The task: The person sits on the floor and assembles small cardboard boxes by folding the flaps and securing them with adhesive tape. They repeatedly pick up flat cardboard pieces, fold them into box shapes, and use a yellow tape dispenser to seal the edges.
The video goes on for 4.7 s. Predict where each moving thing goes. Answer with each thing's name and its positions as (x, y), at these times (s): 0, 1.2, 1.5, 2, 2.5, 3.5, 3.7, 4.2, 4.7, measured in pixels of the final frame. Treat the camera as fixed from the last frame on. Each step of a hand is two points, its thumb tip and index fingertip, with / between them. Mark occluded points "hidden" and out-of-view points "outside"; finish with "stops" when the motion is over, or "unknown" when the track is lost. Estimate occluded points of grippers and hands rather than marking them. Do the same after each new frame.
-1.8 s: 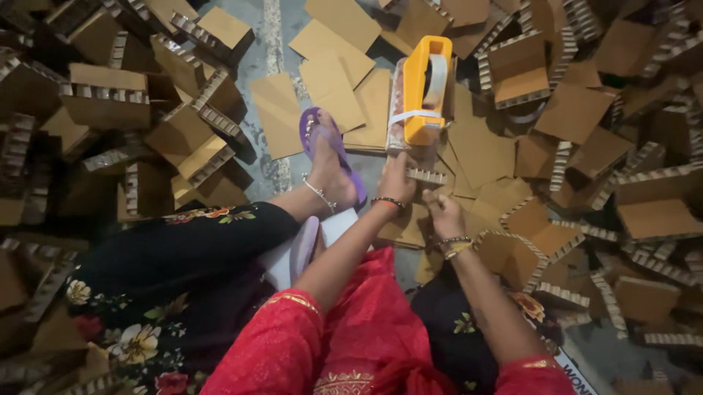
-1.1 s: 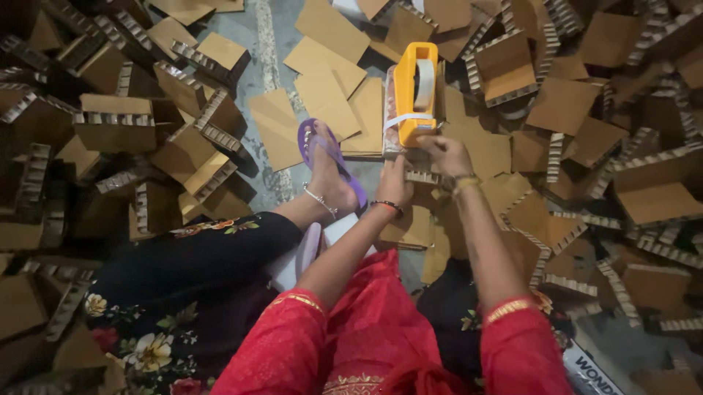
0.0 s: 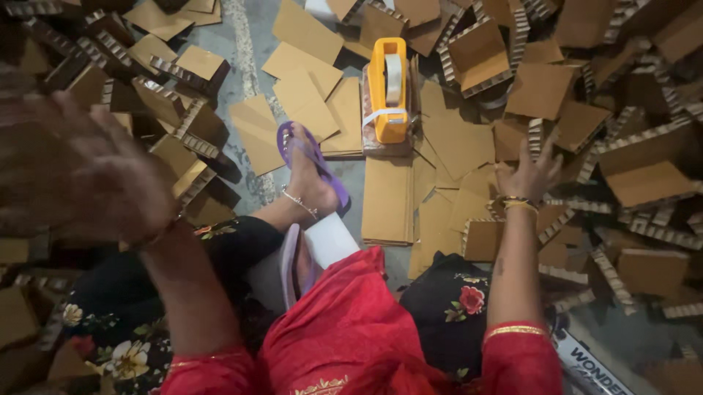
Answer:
folded honeycomb cardboard corner piece: (539, 90) (387, 212) (383, 210) (389, 217) (387, 207) (405, 202) (405, 202) (409, 181) (405, 179)
flat brown cardboard sheet: hidden (395, 170) (388, 183) hidden hidden hidden hidden hidden hidden
flat brown cardboard sheet: hidden hidden (463, 142) (473, 140) (478, 133) hidden hidden hidden hidden
left hand: (77, 187)/(67, 115) (376, 181)/(380, 179) (376, 204)/(384, 186) (377, 205)/(386, 191) (374, 200)/(380, 185) (372, 207)/(389, 188) (379, 213)/(388, 188) (385, 171)/(390, 170) (378, 164)/(382, 164)
right hand: (502, 164)/(525, 141) (393, 205)/(388, 189) (392, 204)/(395, 190) (440, 162)/(466, 142) (485, 141)/(491, 138) (398, 210)/(414, 185) (396, 206)/(417, 188) (400, 175)/(413, 161) (411, 96)/(409, 116)

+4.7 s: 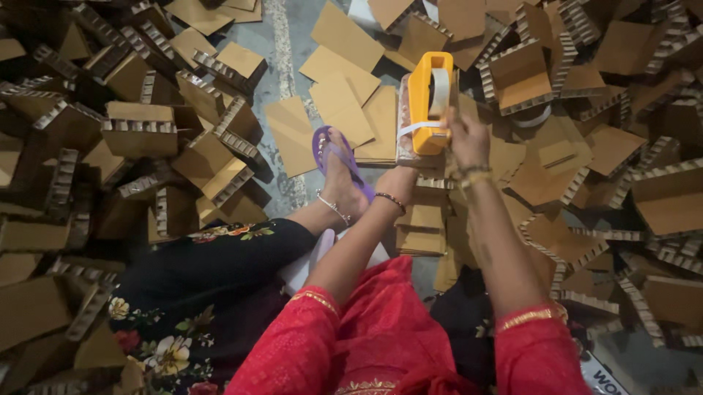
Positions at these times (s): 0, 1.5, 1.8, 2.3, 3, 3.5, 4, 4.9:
folded honeycomb cardboard corner piece: (428, 195) (418, 208) (396, 184) (427, 209) (426, 202) (424, 195) (429, 193) (420, 213)
left hand: (407, 179)/(411, 180) (396, 212)/(405, 199) (389, 198)/(381, 192) (429, 223)/(426, 202) (403, 197)/(406, 193) (407, 182)/(408, 181) (410, 179)/(412, 177) (395, 221)/(402, 206)
right hand: (451, 116)/(445, 135) (449, 191)/(441, 192) (420, 211)/(429, 183) (436, 209)/(431, 183) (434, 122)/(439, 133) (432, 197)/(431, 204) (431, 179)/(441, 165) (429, 207)/(432, 190)

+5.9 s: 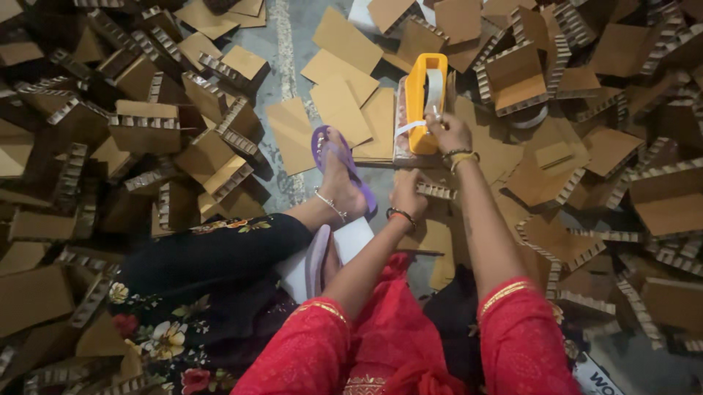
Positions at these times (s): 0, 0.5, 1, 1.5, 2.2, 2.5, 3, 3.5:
folded honeycomb cardboard corner piece: (433, 200) (434, 200) (436, 197) (429, 204) (385, 197) (39, 102) outside outside
flat brown cardboard sheet: (291, 135) (291, 135) (291, 135) (291, 135) (291, 135) (291, 135) (295, 136) (298, 120)
left hand: (417, 192)/(422, 179) (421, 191)/(425, 179) (419, 193)/(423, 180) (413, 205)/(417, 192) (371, 189)/(372, 175) (240, 131)/(229, 117) (307, 164)/(288, 158) (302, 141)/(301, 137)
right hand: (430, 117)/(432, 121) (433, 210)/(431, 224) (440, 187)/(445, 175) (435, 188)/(432, 186) (446, 196)/(447, 200) (439, 204)/(440, 205) (437, 213)/(443, 208) (436, 212)/(444, 208)

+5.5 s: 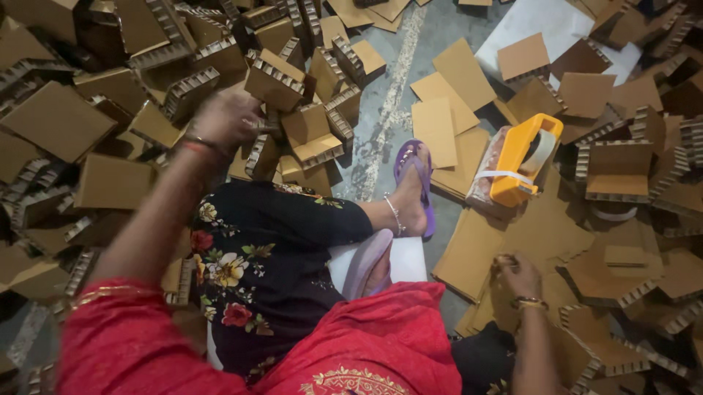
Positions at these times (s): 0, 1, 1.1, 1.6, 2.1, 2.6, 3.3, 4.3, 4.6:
folded honeycomb cardboard corner piece: (613, 276) (613, 276) (621, 284) (492, 274) (488, 268) (486, 274) (482, 274) (487, 265) (478, 274)
flat brown cardboard sheet: hidden (548, 242) (548, 242) (548, 242) (542, 224) (590, 254) hidden hidden hidden
flat brown cardboard sheet: hidden hidden hidden hidden hidden (542, 252) (525, 261) (488, 257) (485, 266)
left hand: (257, 123)/(257, 115) outside outside (469, 224)/(471, 210) (479, 223)/(474, 211) (472, 264)/(489, 251) (465, 260)/(482, 250) (472, 254)/(471, 247) (471, 255)/(469, 249)
right hand: (498, 257)/(501, 254) (625, 296)/(655, 293) (610, 297)/(638, 295) (515, 279)/(513, 257) (512, 275)/(504, 254) (521, 268)/(522, 261) (538, 275)/(549, 269) (492, 289)/(523, 239) (496, 291)/(526, 268)

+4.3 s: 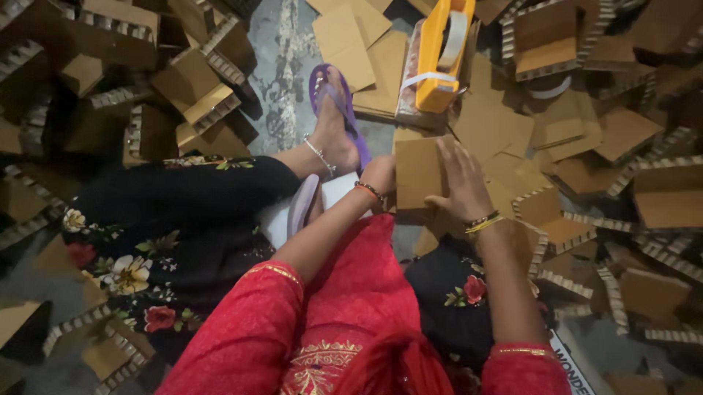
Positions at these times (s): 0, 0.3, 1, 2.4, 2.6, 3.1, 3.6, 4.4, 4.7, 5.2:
folded honeycomb cardboard corner piece: (417, 181) (415, 192) (415, 195) (417, 177) (420, 170) (424, 163) (426, 154) (427, 158) (422, 180) (389, 127)
left hand: (406, 173)/(404, 166) (406, 174)/(403, 168) (405, 186)/(421, 172) (412, 179)/(418, 158) (407, 160)/(417, 149) (410, 147)/(419, 144) (412, 138)/(423, 130) (414, 153)/(423, 149) (405, 186)/(414, 179) (384, 140)/(373, 133)
right hand: (428, 202)/(444, 144) (432, 204)/(454, 172) (428, 198)/(437, 171) (425, 185)/(429, 168) (420, 175)/(428, 158) (446, 70)/(451, 84) (426, 158)/(426, 172) (434, 136)/(434, 134) (439, 166)/(439, 164) (397, 156)/(424, 127)

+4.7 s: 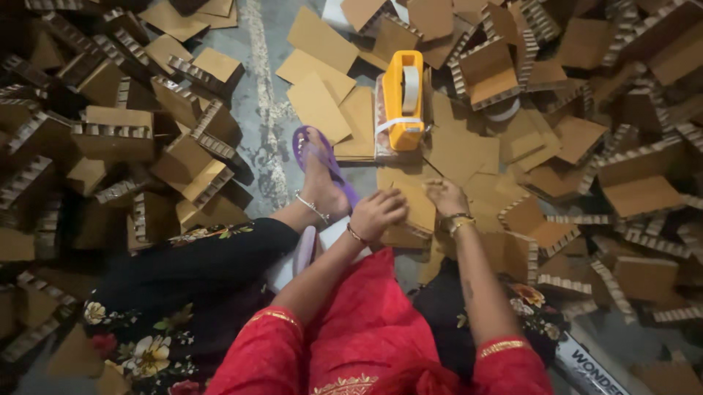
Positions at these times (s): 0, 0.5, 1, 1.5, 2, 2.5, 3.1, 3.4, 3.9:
folded honeycomb cardboard corner piece: (411, 208) (369, 167) (400, 193) (401, 198) (415, 188) (412, 191) (414, 204) (399, 204) (409, 189)
left hand: (395, 218)/(402, 209) (367, 179)/(356, 174) (396, 213)/(381, 199) (385, 184)/(387, 181) (394, 172)/(397, 176) (397, 171)/(398, 176) (399, 211)/(406, 200) (373, 208)/(379, 197) (402, 181)/(412, 174)
right hand: (424, 191)/(424, 190) (381, 192)/(400, 163) (420, 193)/(410, 173) (427, 126)/(428, 126) (418, 184)/(420, 198) (413, 168)/(415, 156) (422, 189)/(422, 184) (422, 207)/(434, 186) (424, 180)/(422, 170)

